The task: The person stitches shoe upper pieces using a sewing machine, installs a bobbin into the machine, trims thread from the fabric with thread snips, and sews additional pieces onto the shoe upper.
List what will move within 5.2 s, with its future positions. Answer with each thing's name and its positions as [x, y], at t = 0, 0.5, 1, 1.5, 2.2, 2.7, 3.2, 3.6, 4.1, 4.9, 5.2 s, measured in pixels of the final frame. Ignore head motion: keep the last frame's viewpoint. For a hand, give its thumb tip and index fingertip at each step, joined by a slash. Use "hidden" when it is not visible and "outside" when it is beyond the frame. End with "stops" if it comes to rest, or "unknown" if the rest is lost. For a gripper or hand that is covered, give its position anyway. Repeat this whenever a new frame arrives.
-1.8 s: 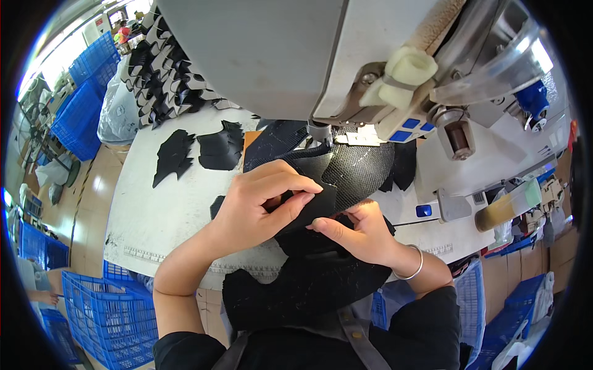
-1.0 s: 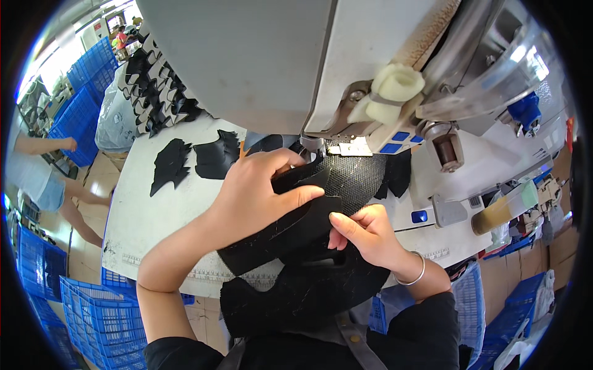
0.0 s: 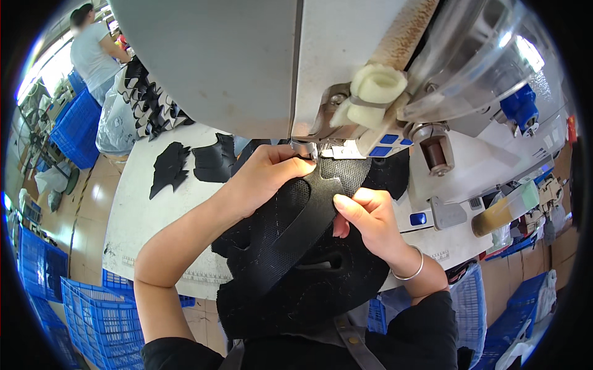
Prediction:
black mesh shoe upper with overlay: [295, 213] [292, 207] [294, 170] [316, 176] [258, 169] [273, 147] [275, 144] [283, 153] [246, 151] [157, 158] [239, 227]
shiny metal bobbin cover: hidden hidden hidden hidden hidden [340, 170] [340, 170] [338, 166] [333, 160] [376, 161] [357, 186]
left hand: [313, 166]/[314, 175] [310, 165]/[308, 162] [293, 203]/[311, 183] [282, 167]/[301, 170] [292, 202]/[311, 190] [285, 169]/[298, 166] [287, 166]/[300, 163] [280, 164]/[282, 148] [234, 129]/[235, 103] [109, 209]/[86, 170] [214, 291]/[230, 289]
right hand: [335, 201]/[334, 224] [340, 177]/[341, 205] [318, 229]/[317, 229] [351, 195]/[345, 181] [355, 179]/[354, 173] [394, 146]/[400, 132] [368, 147]/[374, 125] [386, 130]/[364, 144] [417, 146]/[378, 163] [381, 182]/[383, 136] [375, 176]/[370, 166]

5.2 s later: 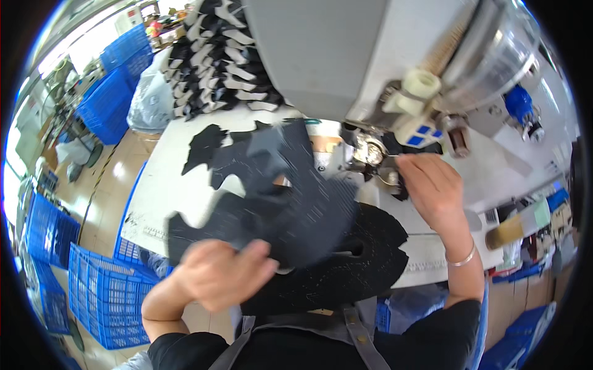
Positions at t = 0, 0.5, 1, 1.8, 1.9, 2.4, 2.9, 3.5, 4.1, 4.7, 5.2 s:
black mesh shoe upper with overlay: [278, 203] [307, 232] [341, 270] stops
round metal bobbin case: hidden hidden hidden hidden hidden hidden [361, 241] [350, 217] hidden hidden hidden
empty metal bobbin: hidden hidden hidden hidden hidden hidden hidden [372, 277] [456, 215] [516, 140] [517, 129]
left hand: [245, 261]/[264, 258] [293, 287]/[297, 264] [244, 252]/[249, 240] [267, 257]/[275, 248] [276, 267]/[285, 255] [293, 296]/[304, 287] [289, 280]/[301, 248] [358, 198]/[373, 209] [513, 154]/[530, 152] [513, 178]/[546, 169] [508, 173]/[537, 164]
right hand: [407, 173]/[404, 162] [392, 157]/[392, 156] [396, 166]/[382, 154] [391, 162]/[381, 150] [389, 162]/[380, 150] [393, 160]/[377, 149] [371, 243]/[365, 238] [373, 282]/[380, 279] [488, 190]/[502, 170] [522, 144]/[522, 124] [520, 143]/[533, 139]

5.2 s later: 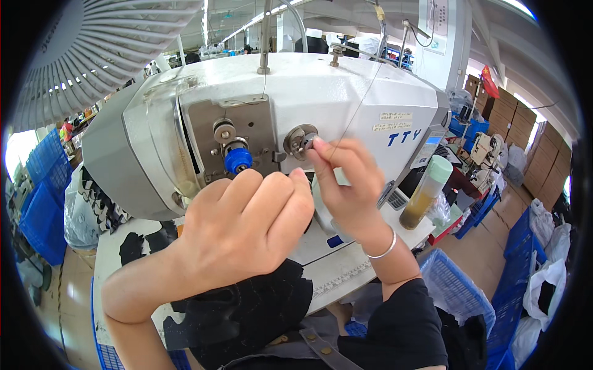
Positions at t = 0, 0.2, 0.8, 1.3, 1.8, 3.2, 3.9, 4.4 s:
left hand: [285, 195]/[296, 175] [289, 225]/[299, 221] [287, 239]/[278, 251] [273, 207]/[276, 218] [291, 173]/[296, 185] [282, 130]/[304, 109] [285, 129]/[304, 110] [248, 126]/[256, 107]
right hand: [318, 152]/[322, 141] [358, 123]/[347, 99] [308, 173]/[312, 174] [311, 166]/[312, 165] [320, 143]/[331, 147] [328, 150]/[340, 149] [308, 160]/[315, 163] [300, 153]/[317, 128]

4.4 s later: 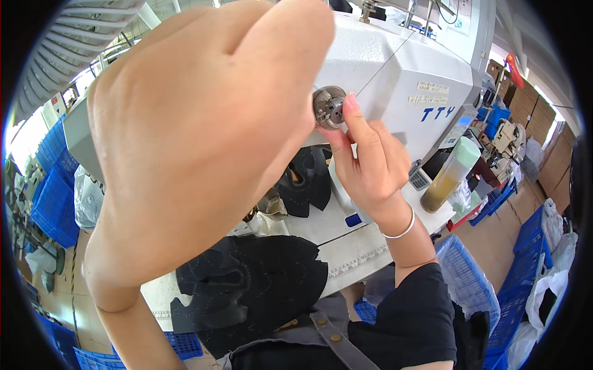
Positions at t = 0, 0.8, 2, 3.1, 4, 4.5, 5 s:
round metal bobbin case: hidden hidden [242, 262] [230, 258] [236, 254] [253, 190] [238, 196]
metal bobbin wound with thread: hidden [295, 230] [244, 259] [233, 256] hidden hidden hidden
left hand: [265, 83]/[276, 55] [295, 238]/[284, 225] [252, 267]/[254, 245] [234, 265]/[237, 245] [239, 264]/[242, 242] [237, 228]/[220, 197] [237, 226]/[222, 199]
right hand: [326, 121]/[349, 92] [326, 226]/[322, 207] [252, 263]/[253, 258] [251, 257]/[250, 253] [248, 256]/[238, 247] [262, 199]/[261, 192] [257, 200]/[252, 197]

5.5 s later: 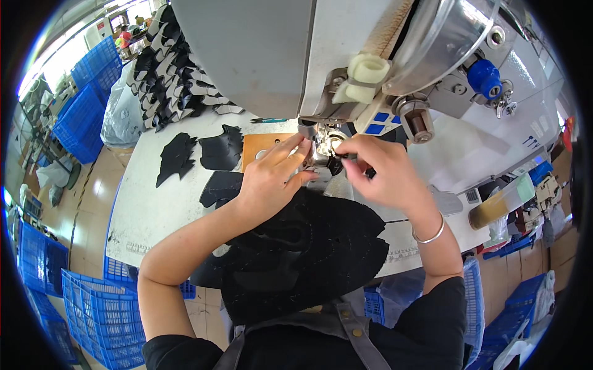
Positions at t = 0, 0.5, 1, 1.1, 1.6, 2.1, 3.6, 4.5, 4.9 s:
black mesh shoe upper with overlay: [295, 242] [295, 242] [295, 242] [295, 242] [285, 238] [285, 240] [269, 218] stops
shiny metal bobbin cover: [356, 165] [356, 165] [356, 165] [338, 144] stops
left hand: [311, 179]/[306, 144] [309, 180]/[304, 146] [308, 183]/[304, 148] [309, 181]/[305, 147] [278, 290]/[284, 252] [273, 287]/[282, 259] [292, 260]/[286, 252] stops
right hand: [349, 164]/[343, 154] [352, 201]/[342, 184] [388, 183]/[404, 141] [363, 191]/[370, 142] [361, 234]/[358, 219] [453, 217]/[455, 209] [315, 272]/[326, 255] [315, 275]/[330, 262] [313, 274]/[328, 262]

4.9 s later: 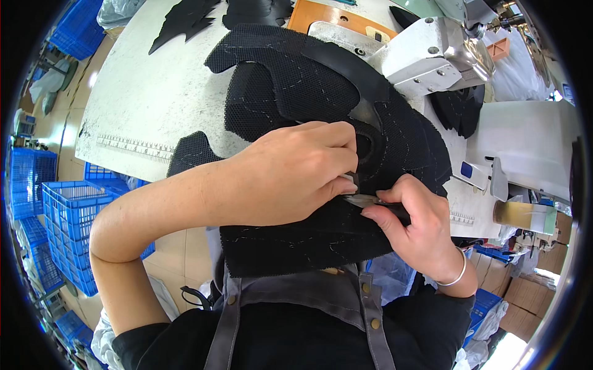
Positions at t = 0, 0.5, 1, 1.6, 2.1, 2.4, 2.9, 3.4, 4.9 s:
black mesh shoe upper with overlay: [334, 117] [335, 117] [340, 120] [337, 113] [337, 113] [337, 113] [341, 113] [343, 115] [349, 110]
black thread snips: [372, 203] [363, 196] [364, 195] [367, 195] [370, 197] [368, 197] [360, 192] [369, 193] [370, 191]
left hand: [343, 187]/[341, 173] [342, 183]/[338, 170] [342, 179]/[338, 165] [346, 180]/[341, 165] [349, 181]/[343, 167] [349, 180]/[344, 165] [347, 169]/[342, 158] [349, 167]/[343, 156] [361, 156]/[348, 146]
right hand: [363, 214]/[390, 204] [357, 207]/[387, 201] [358, 206]/[387, 196] [387, 196]/[381, 189] [385, 199]/[380, 192] [384, 198]/[380, 191] [383, 193]/[373, 188] [389, 196]/[384, 188] [389, 198]/[385, 190]

